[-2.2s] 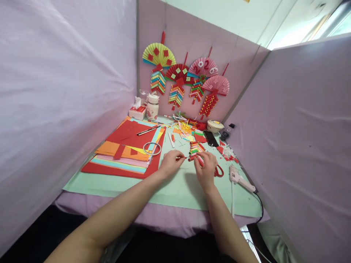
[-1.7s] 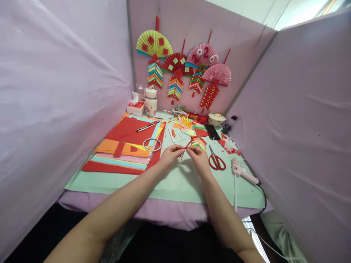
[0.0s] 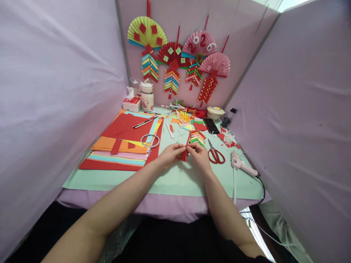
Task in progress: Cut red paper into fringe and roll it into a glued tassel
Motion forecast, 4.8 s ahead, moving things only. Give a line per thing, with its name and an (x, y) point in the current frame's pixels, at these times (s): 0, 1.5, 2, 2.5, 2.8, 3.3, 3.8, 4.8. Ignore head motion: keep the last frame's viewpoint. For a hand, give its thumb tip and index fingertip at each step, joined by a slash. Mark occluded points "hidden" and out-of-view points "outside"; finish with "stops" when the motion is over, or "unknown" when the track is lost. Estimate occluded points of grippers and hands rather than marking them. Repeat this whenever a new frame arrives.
red paper tassel: (186, 149) (186, 152) (184, 148) (183, 148) (181, 149) (182, 152) (183, 155) (184, 156)
pink hot glue gun: (241, 164) (241, 164) (241, 164) (240, 162) (239, 162) (243, 155) (210, 160) (209, 161)
right hand: (187, 147)/(186, 147) (188, 149)/(188, 148) (219, 154)/(217, 149) (238, 167)/(238, 160) (239, 167)/(240, 160) (245, 161)/(235, 160) (211, 165)/(203, 167) (209, 165)/(205, 170)

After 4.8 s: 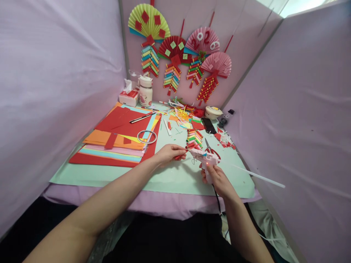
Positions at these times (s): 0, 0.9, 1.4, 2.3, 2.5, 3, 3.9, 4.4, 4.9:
red paper tassel: (182, 154) (182, 153) (182, 153) (184, 151) (183, 151) (184, 156) (189, 165) (190, 163) (189, 162)
pink hot glue gun: (207, 160) (207, 160) (207, 160) (210, 160) (228, 157) (236, 164) stops
left hand: (188, 152)/(187, 152) (188, 152)/(186, 152) (188, 152)/(186, 152) (188, 152)/(186, 148) (187, 152)/(184, 149) (189, 154)/(186, 154) (190, 165)/(189, 165) stops
right hand: (207, 163)/(202, 169) (207, 164)/(202, 170) (207, 164)/(202, 170) (207, 164)/(205, 171) (223, 161)/(222, 162) (236, 165)/(239, 161) (194, 166)/(194, 164) stops

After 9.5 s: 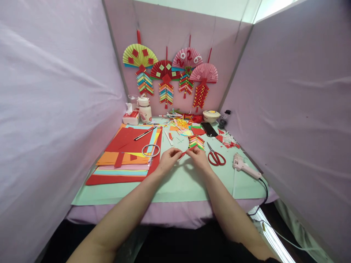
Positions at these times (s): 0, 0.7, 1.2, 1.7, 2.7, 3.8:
red paper tassel: (183, 153) (175, 148) (173, 148) (178, 150) (170, 152) (167, 150)
left hand: (182, 152)/(181, 154) (176, 148)/(174, 147) (174, 150)/(171, 145) (179, 153)/(176, 149) (171, 149)/(170, 150) (168, 148)/(167, 149)
right hand: (187, 151)/(189, 155) (185, 152)/(184, 154) (179, 159)/(181, 165) (180, 156)/(181, 156) (172, 124)/(172, 125) (179, 125)/(180, 125)

